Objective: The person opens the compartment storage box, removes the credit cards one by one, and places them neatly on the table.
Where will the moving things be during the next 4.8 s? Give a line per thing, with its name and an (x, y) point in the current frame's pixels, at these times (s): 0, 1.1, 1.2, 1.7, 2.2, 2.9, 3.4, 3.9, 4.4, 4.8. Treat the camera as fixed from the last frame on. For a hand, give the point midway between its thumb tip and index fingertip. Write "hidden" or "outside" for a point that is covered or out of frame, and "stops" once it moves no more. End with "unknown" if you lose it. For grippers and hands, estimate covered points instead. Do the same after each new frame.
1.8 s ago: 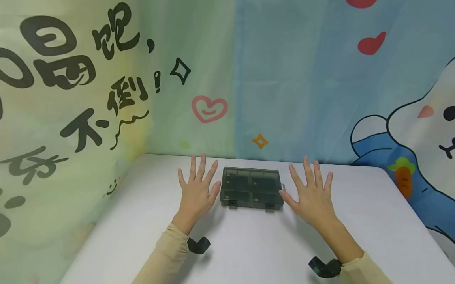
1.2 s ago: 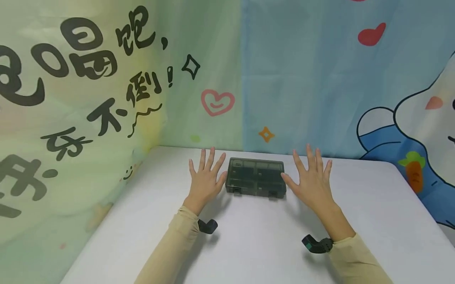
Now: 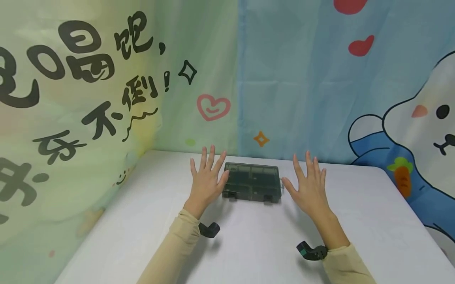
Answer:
left hand: (231, 160) (227, 174) (228, 178) (232, 183) stops
right hand: (292, 167) (284, 180) (283, 181) (284, 187) (282, 197) (280, 193) (280, 194) (279, 194) (278, 195) (276, 197)

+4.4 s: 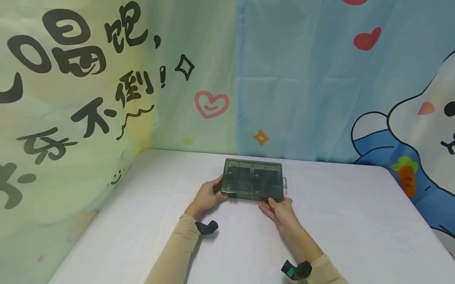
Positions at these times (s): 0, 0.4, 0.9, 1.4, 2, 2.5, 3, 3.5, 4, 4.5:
right hand: (279, 196) (277, 198) (276, 196) (280, 196) (284, 198) (278, 200) (278, 200) (277, 203) (262, 204) (245, 197)

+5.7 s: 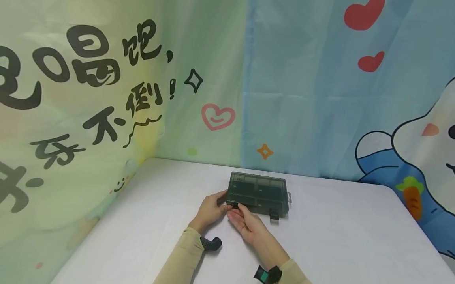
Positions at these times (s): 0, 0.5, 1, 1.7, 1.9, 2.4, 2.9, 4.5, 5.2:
translucent dark gray compartment storage box: (257, 193) (258, 193) (258, 193) (258, 197) (258, 197) (259, 194) (260, 193) (274, 197) (267, 196)
left hand: (236, 195) (236, 195) (236, 195) (236, 196) (236, 196) (236, 197) (237, 197) (246, 194) (245, 197)
right hand: (241, 204) (244, 202) (243, 202) (241, 205) (241, 206) (241, 206) (242, 207) (321, 198) (307, 198)

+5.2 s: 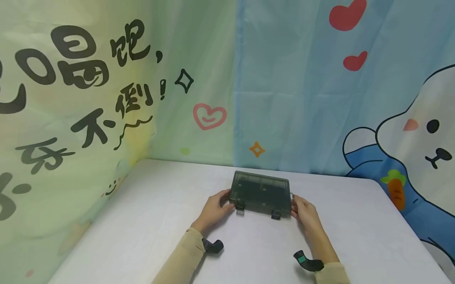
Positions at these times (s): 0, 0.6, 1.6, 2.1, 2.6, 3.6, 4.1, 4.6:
right hand: (299, 194) (294, 195) (289, 194) (284, 197) (282, 199) (285, 193) (286, 189) (287, 185)

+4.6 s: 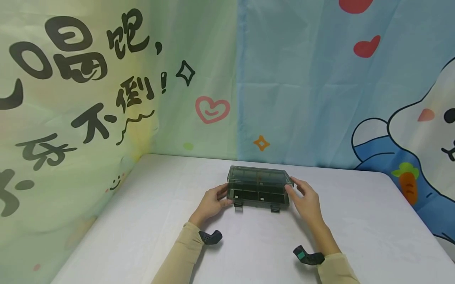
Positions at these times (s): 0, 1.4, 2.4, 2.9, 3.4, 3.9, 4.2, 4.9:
right hand: (292, 180) (294, 172) (297, 167) (298, 166) (295, 172) (293, 174) stops

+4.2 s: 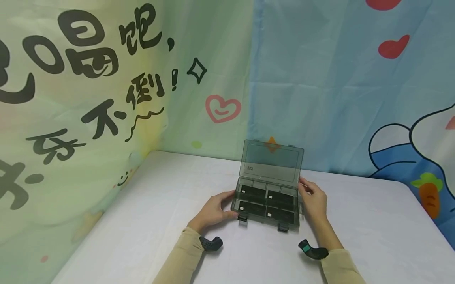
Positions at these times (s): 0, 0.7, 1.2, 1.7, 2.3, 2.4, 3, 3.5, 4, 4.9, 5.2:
right hand: (303, 180) (302, 182) (303, 181) (288, 183) (271, 201) (271, 202) (267, 206) (265, 209) stops

